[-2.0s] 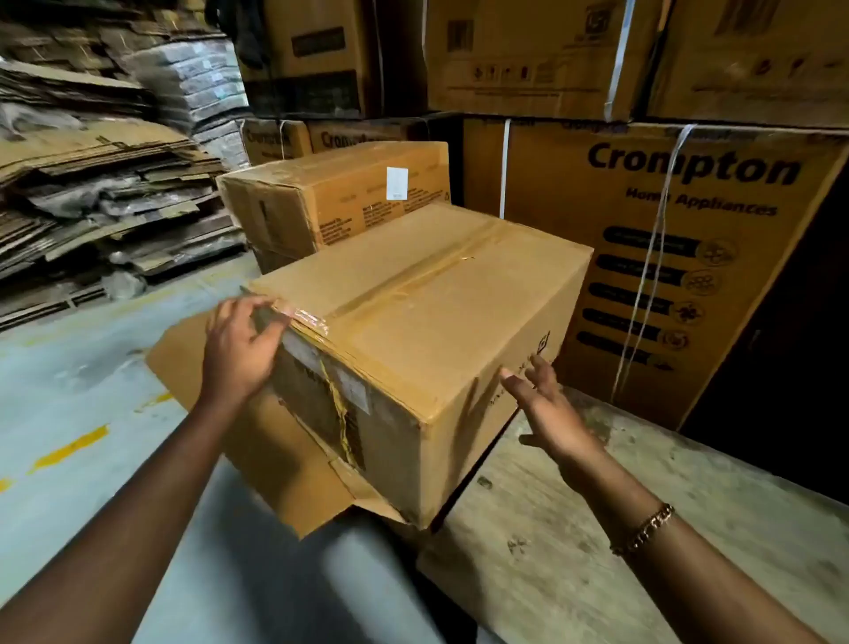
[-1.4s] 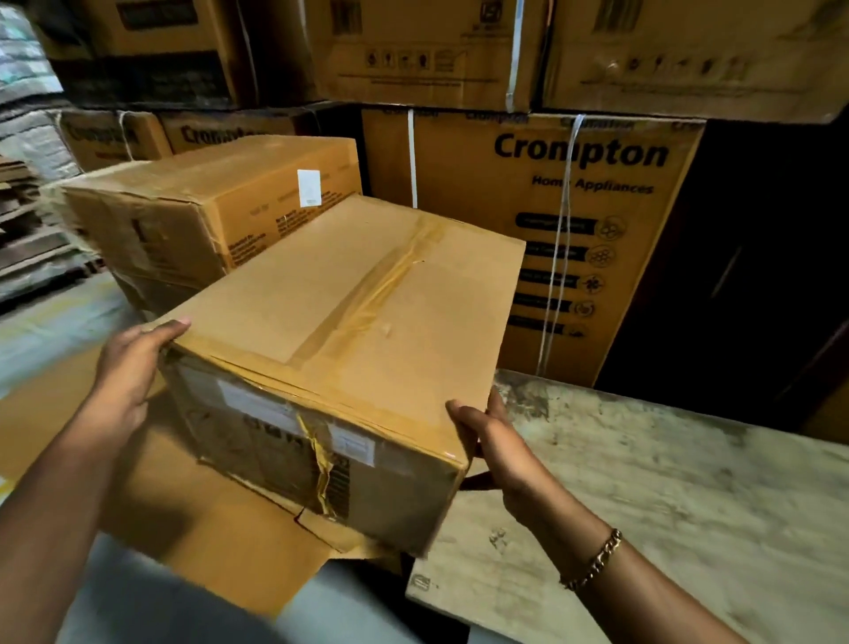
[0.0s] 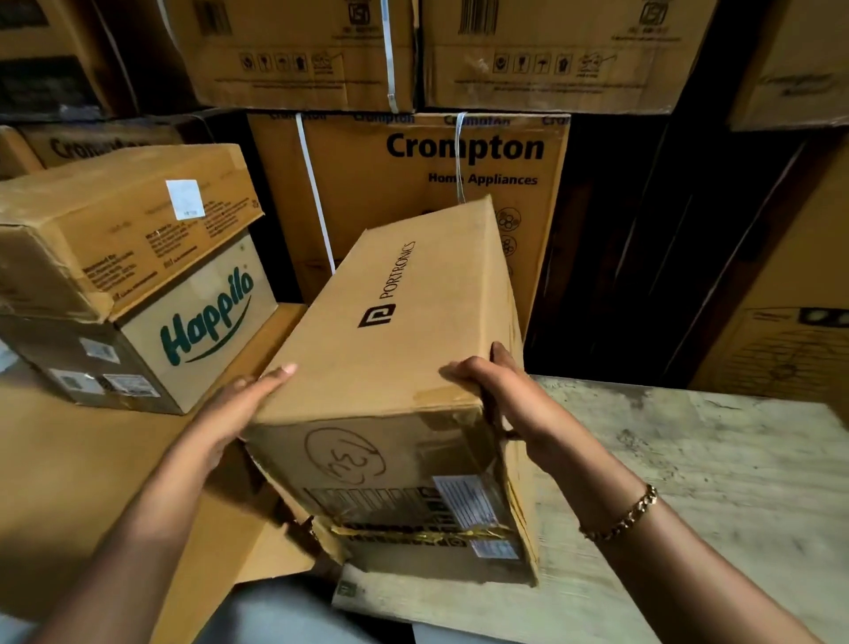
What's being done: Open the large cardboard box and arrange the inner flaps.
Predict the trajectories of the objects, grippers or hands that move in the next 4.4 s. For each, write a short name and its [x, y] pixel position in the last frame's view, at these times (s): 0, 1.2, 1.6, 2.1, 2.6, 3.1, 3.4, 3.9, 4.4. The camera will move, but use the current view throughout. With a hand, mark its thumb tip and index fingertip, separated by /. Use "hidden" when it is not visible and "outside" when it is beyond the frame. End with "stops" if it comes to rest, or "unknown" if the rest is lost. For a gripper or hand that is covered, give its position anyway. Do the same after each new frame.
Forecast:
large brown Portronics cardboard box: [405, 392] [658, 446] [688, 465] [665, 454] [684, 452] [760, 461] [751, 468] [803, 482] [739, 496]
left hand: [297, 367]/[260, 373] [746, 439]/[661, 366] [711, 444]/[641, 387] [558, 449]/[495, 416] [587, 456]/[515, 435] [622, 462]/[539, 425] [633, 456]/[563, 417] [566, 421]/[534, 439] [656, 607]/[593, 464]
right hand: [450, 357]/[464, 354] [819, 415]/[764, 409] outside [811, 485]/[848, 495] [717, 521]/[744, 447] outside outside outside outside

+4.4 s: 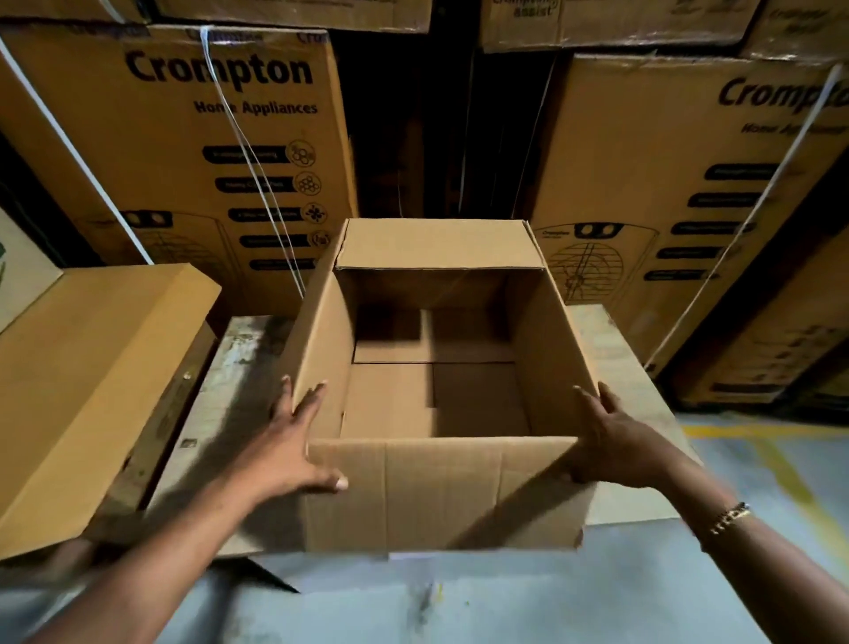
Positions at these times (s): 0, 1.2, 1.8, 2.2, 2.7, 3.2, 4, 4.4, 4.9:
large brown Portronics cardboard box: [438, 385] [670, 409] [752, 427] [750, 427] [676, 405] [658, 347] [654, 353] [700, 393] [729, 414]
left hand: [352, 488]/[322, 381] [594, 511]/[518, 405] [680, 546]/[591, 432] [694, 550]/[592, 431] [576, 353]/[522, 320] [539, 360]/[516, 321] [551, 352]/[529, 321] [587, 414]/[532, 381] [576, 474]/[559, 437]
right hand: [558, 481]/[576, 386] [799, 496]/[796, 446] outside outside [729, 346]/[716, 339] [675, 244]/[699, 198] [723, 301]/[732, 262] [848, 429]/outside outside

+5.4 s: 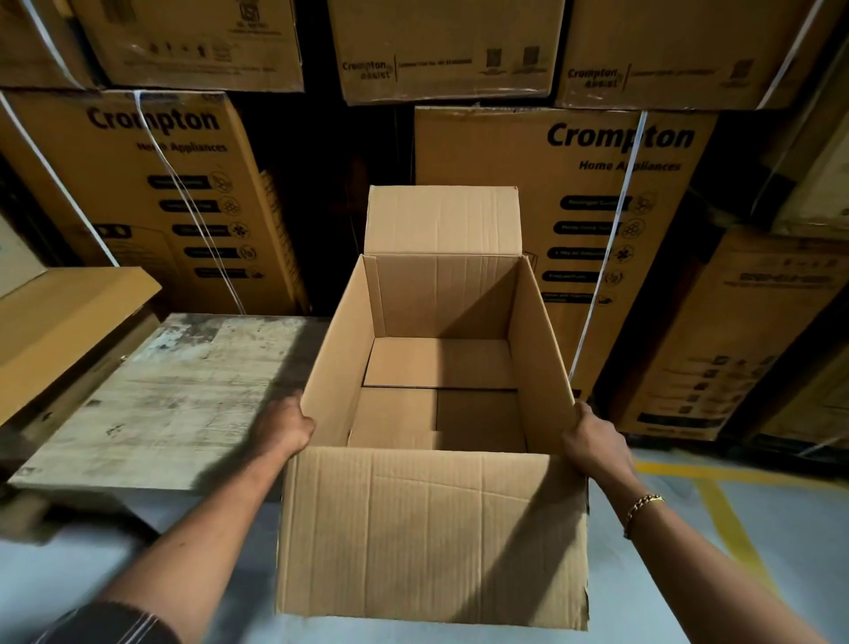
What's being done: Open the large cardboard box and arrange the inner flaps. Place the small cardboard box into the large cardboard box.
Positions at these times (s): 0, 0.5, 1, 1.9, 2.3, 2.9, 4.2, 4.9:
large brown Portronics cardboard box: [438, 392] [441, 392] outside stops
left hand: [309, 424]/[308, 407] [308, 390]/[283, 362] [122, 363]/[84, 317] outside outside outside outside outside
right hand: [569, 431]/[572, 404] [551, 372]/[582, 346] [321, 329]/[345, 288] outside outside outside outside outside

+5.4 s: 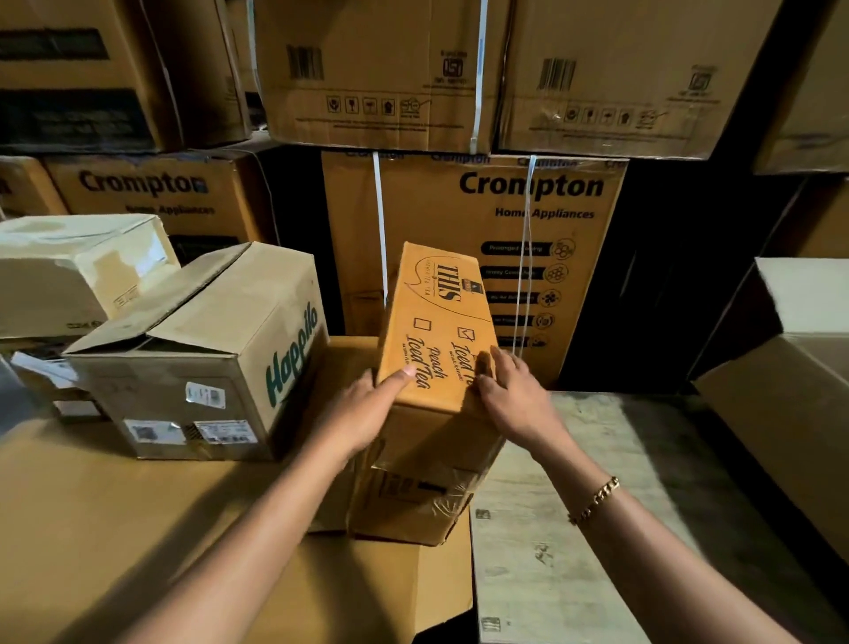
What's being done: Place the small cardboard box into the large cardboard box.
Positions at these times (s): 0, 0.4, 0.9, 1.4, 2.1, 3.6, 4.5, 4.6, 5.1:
small orange cardboard box: [431, 385] [495, 421] [512, 452] [565, 478] [574, 475] outside outside outside outside
left hand: [415, 365]/[389, 372] [424, 410]/[400, 391] [351, 422]/[371, 452] [496, 508]/[457, 510] [543, 491]/[479, 500] outside outside outside outside
right hand: [473, 366]/[492, 342] [536, 387]/[559, 402] [601, 451]/[596, 464] [656, 526]/[667, 545] [656, 500]/[660, 516] outside outside outside outside

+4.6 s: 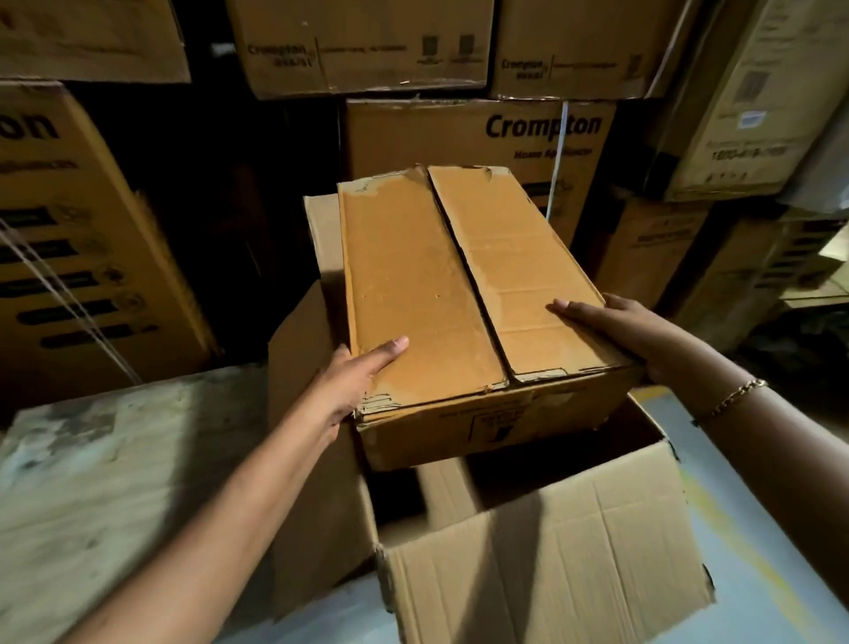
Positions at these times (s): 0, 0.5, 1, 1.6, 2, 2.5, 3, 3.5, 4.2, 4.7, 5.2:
small orange cardboard box: [475, 308] [484, 369] [472, 382] [468, 408] [476, 398] [475, 391] [467, 395] [465, 397] [495, 391] [502, 389] [487, 392]
left hand: [406, 335]/[366, 345] [446, 402]/[391, 411] [446, 425]/[398, 432] [430, 467]/[392, 422] [489, 436]/[458, 387] [367, 396]/[314, 357] [362, 404]/[342, 399] [364, 401]/[334, 399] [384, 442]/[336, 415] [399, 434]/[338, 405] [409, 396]/[369, 353]
right hand: [561, 305]/[581, 311] [549, 358]/[554, 357] [535, 389]/[541, 389] [477, 420]/[469, 377] [509, 404]/[500, 378] [557, 353]/[564, 314] [568, 348]/[567, 303] [499, 384]/[523, 406] [605, 433]/[580, 394] [612, 414]/[589, 402] [531, 416]/[521, 384]

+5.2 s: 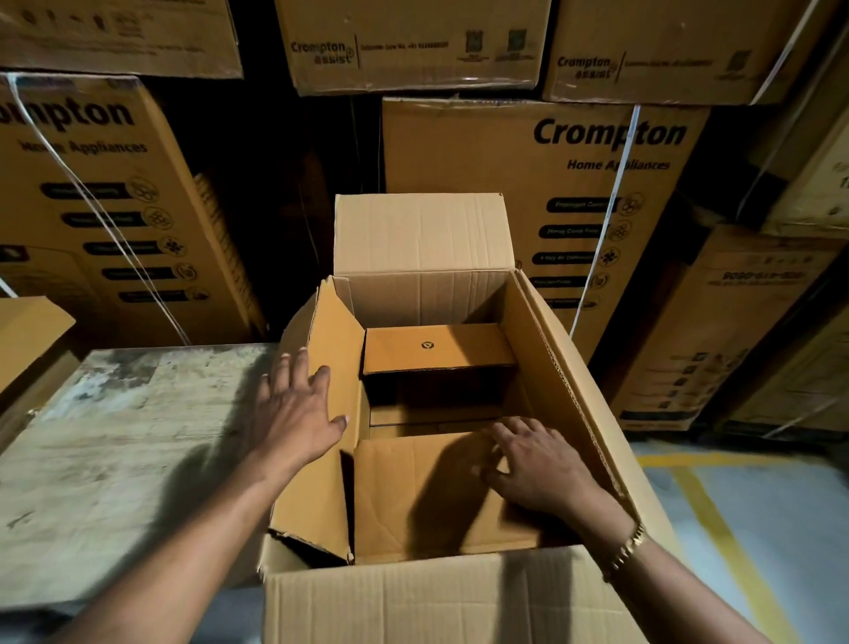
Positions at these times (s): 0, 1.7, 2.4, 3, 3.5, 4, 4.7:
small orange cardboard box: [438, 425] [432, 388] [426, 395] [430, 401] [457, 417] [476, 434] [466, 434]
left hand: [353, 411]/[325, 359] [382, 287]/[358, 261] [389, 305]/[380, 266] [400, 322]/[388, 290] [413, 481]/[401, 489] [430, 566]/[401, 538] [435, 554]/[406, 532]
right hand: [474, 465]/[483, 424] [496, 452]/[519, 432] [458, 302]/[468, 265] [463, 318]/[473, 305] [511, 451]/[530, 457] [578, 540]/[576, 522] [620, 486]/[593, 466]

